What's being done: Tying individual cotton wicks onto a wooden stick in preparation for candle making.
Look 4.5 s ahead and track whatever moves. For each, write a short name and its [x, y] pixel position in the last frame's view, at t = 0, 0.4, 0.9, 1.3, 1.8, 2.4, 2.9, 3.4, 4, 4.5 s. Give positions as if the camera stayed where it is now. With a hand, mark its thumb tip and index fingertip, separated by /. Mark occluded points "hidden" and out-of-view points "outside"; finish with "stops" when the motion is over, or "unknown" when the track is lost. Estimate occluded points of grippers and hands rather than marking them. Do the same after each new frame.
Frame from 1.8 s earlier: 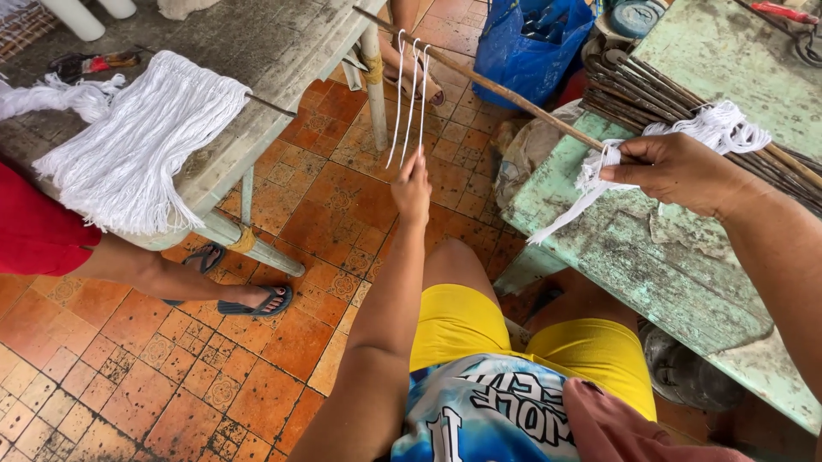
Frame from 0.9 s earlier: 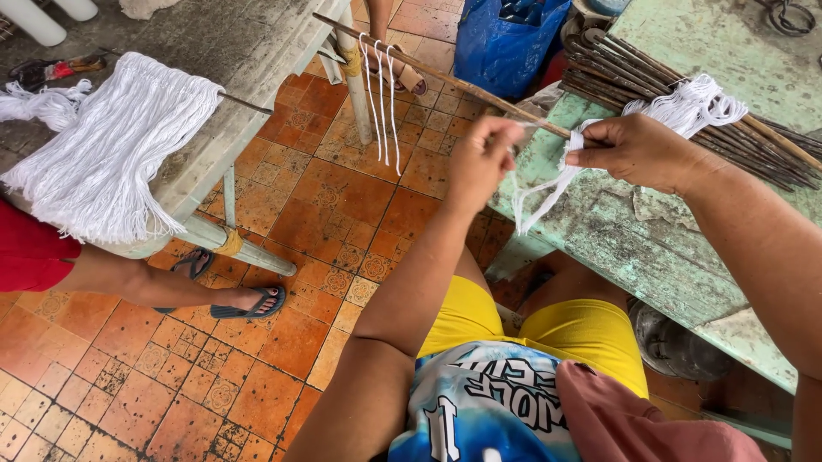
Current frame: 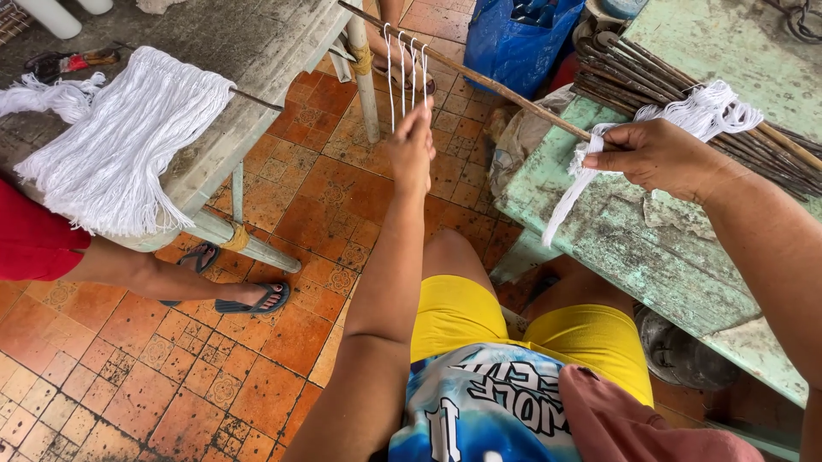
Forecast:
long wooden stick: [473, 76] [479, 70] [488, 67] [466, 73] [465, 87] [458, 90] [461, 77] [458, 77] [449, 67] [451, 69]
small bunch of white cotton wicks: [578, 182] [572, 179] [569, 178] [567, 182] [566, 188] [557, 191] [559, 181] [551, 181] [545, 179] [542, 181]
left hand: [426, 113]/[429, 102] [450, 192]/[454, 195] [578, 164]/[577, 153] [541, 144]/[547, 144] [418, 87]/[422, 93] [406, 112]/[410, 110] [386, 185]/[387, 182] [496, 169]/[499, 160] [550, 164]/[548, 148] [546, 163]/[545, 148]
right hand: [585, 164]/[622, 171] [587, 158]/[617, 168] [579, 153]/[620, 161] [576, 158]/[601, 170] [573, 168]/[598, 178] [569, 168]/[590, 176] [571, 151]/[585, 157] [562, 150]/[591, 146] [557, 137]/[581, 137] [554, 141]/[584, 135]

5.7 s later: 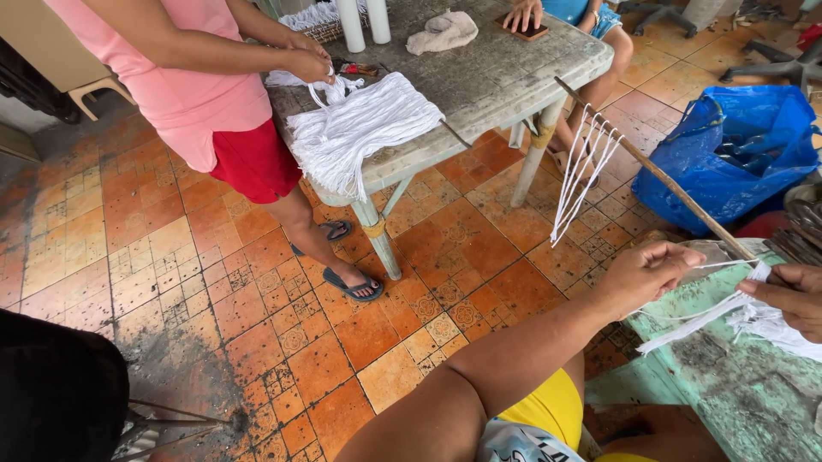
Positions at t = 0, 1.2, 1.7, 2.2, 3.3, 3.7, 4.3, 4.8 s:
long wooden stick: [655, 169] [673, 186] [674, 185] [676, 183] [656, 185] [660, 183] [657, 173] [654, 175]
small bunch of white cotton wicks: [717, 308] [747, 328] [752, 331] [744, 329] [728, 330] [729, 328] [723, 310] [709, 317]
left hand: [689, 260]/[700, 262] [657, 192]/[664, 198] [629, 183]/[635, 178] [558, 291]/[558, 292] [643, 190]/[647, 200] [624, 195]/[632, 194] [635, 299]/[642, 293] [729, 294]/[732, 292]
right hand: [740, 282]/[776, 293] [774, 309]/[813, 333] [779, 316]/outside [778, 311]/[798, 328] [750, 304]/[778, 322] [758, 310]/[769, 324] [760, 297]/[787, 310] [741, 295]/[788, 316]

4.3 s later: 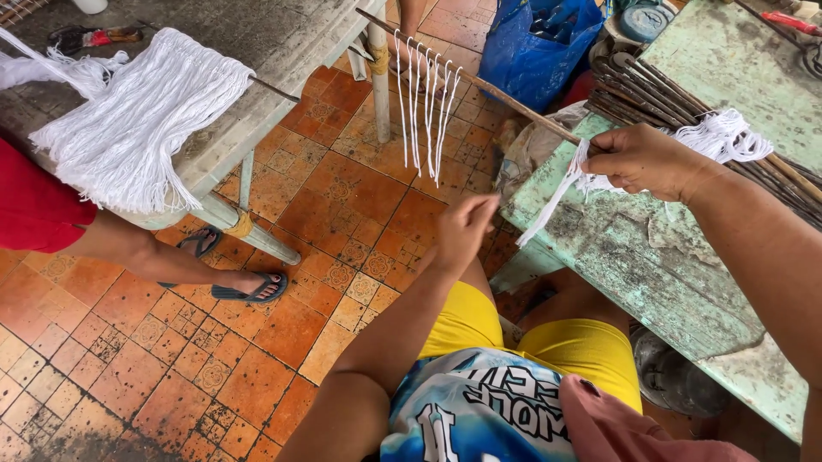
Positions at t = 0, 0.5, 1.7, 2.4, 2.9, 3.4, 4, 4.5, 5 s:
long wooden stick: [473, 80] [470, 82] [489, 83] [483, 96] [503, 95] [539, 63] [514, 68] [524, 60] [500, 74]
small bunch of white cotton wicks: [560, 190] [551, 201] [565, 188] [557, 186] [593, 204] [605, 196] [609, 177] [599, 179] [578, 194]
left hand: [494, 207]/[498, 198] [559, 175]/[561, 172] [483, 202]/[488, 199] [525, 149]/[529, 149] [504, 141]/[509, 137] [456, 193]/[458, 187] [604, 187]/[609, 161] [600, 183]/[600, 171] [567, 159]/[569, 156]
right hand: [582, 168]/[602, 172] [569, 172]/[603, 177] [589, 172]/[595, 171] [577, 179]/[602, 186] [604, 184]/[628, 195] [633, 170]/[656, 181] [618, 173]/[629, 180] [616, 166]/[631, 174] [601, 174]/[631, 183]

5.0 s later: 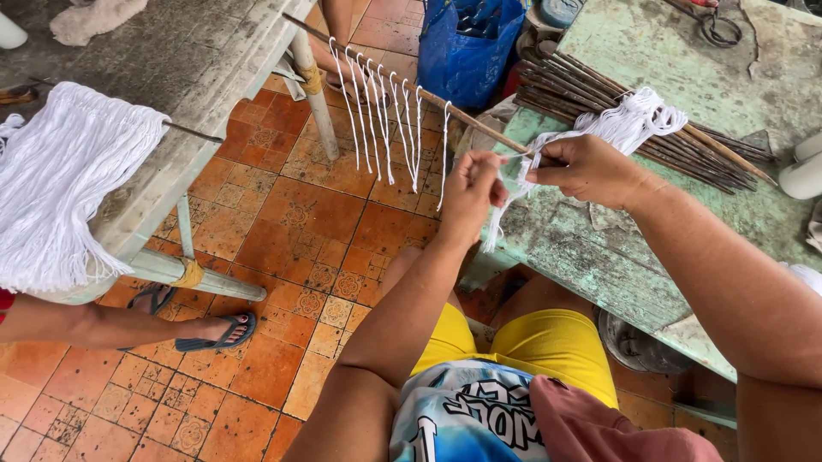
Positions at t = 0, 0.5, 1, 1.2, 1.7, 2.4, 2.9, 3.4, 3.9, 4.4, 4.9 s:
long wooden stick: [414, 89] [419, 93] [438, 109] [429, 123] [421, 119] [418, 109] [406, 101] [410, 101] [404, 109] [418, 96] [449, 76]
small bunch of white cotton wicks: [511, 195] [519, 195] [551, 203] [544, 213] [540, 209] [518, 212] [511, 209] [515, 195] [510, 210] [517, 202] [527, 190]
left hand: [497, 161]/[498, 158] [445, 167]/[454, 162] [425, 206]/[430, 180] [459, 181]/[462, 143] [449, 169]/[449, 129] [501, 195]/[506, 182] [518, 197]/[519, 189] [511, 192]/[510, 196] [463, 160]/[467, 161] [443, 166]/[448, 159] [433, 237]/[440, 239]
right hand: [528, 173]/[557, 178] [531, 177]/[556, 182] [564, 184]/[586, 189] [557, 195]/[582, 201] [552, 192]/[584, 196] [539, 187]/[565, 189] [528, 187]/[554, 189] [524, 186]/[548, 190] [524, 192]/[545, 196] [534, 185]/[554, 187] [547, 167]/[570, 171]

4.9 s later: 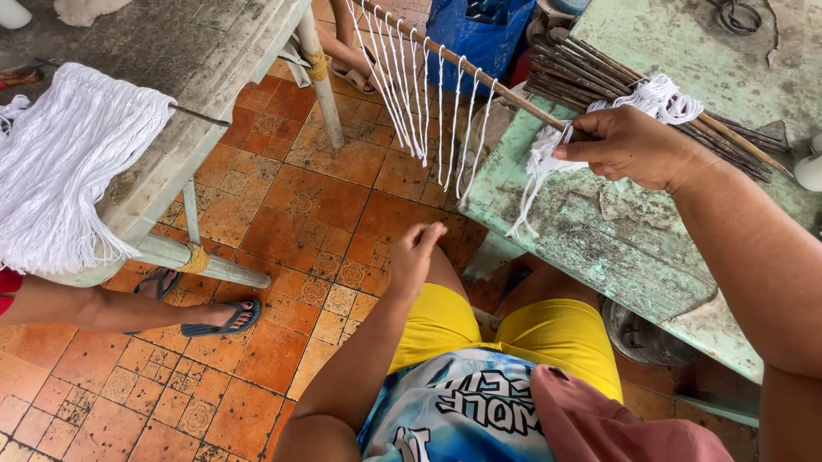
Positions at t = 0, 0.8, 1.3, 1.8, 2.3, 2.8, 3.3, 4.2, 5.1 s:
long wooden stick: [460, 62] [424, 83] [448, 62] [430, 70] [445, 70] [441, 77] [458, 69] [408, 80] [410, 76]
small bunch of white cotton wicks: [537, 180] [531, 197] [534, 182] [525, 164] [526, 168] [531, 163] [532, 172] [539, 162] hidden
left hand: [440, 227]/[447, 229] [477, 138]/[486, 136] [449, 228]/[453, 212] [498, 191]/[499, 167] [521, 171]/[523, 168] [492, 155]/[500, 152] [471, 196]/[480, 185] [526, 174]/[525, 166] [515, 226]/[526, 226]
right hand: [557, 156]/[581, 161] [548, 172]/[568, 182] [573, 148]/[570, 147] [554, 145]/[552, 150] [541, 155]/[545, 157] [541, 161]/[549, 166] [551, 153]/[563, 160] [545, 169]/[551, 173] [567, 130]/[565, 132]

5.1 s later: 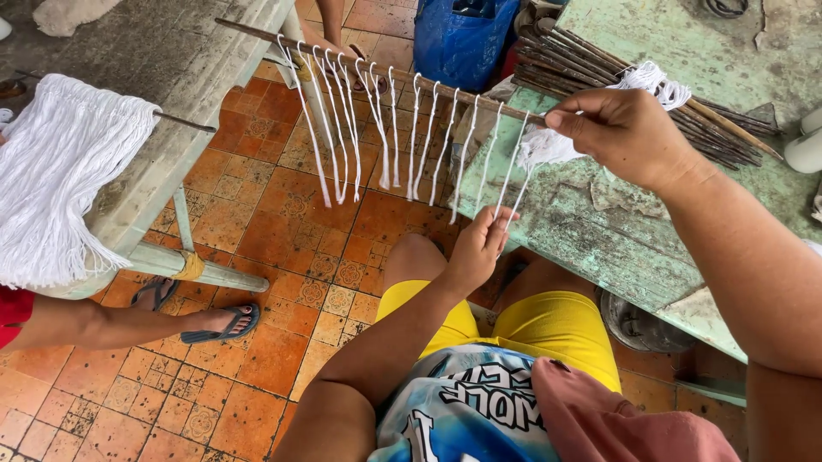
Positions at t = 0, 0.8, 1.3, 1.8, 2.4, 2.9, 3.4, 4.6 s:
long wooden stick: [392, 73] [411, 44] [428, 93] [428, 107] [436, 107] [445, 102] [460, 97] hidden
left hand: [506, 221]/[517, 220] [510, 301]/[518, 306] [547, 193]/[564, 140] [517, 186]/[540, 133] [501, 175]/[522, 128] [481, 164]/[495, 117] [436, 144]/[445, 112] [536, 161]/[540, 106]
right hand: [552, 122]/[550, 124] [598, 86]/[577, 80] [612, 126]/[581, 107] [600, 136]/[573, 122] [603, 134]/[578, 122] [618, 132]/[594, 118] [643, 129]/[618, 109] unknown

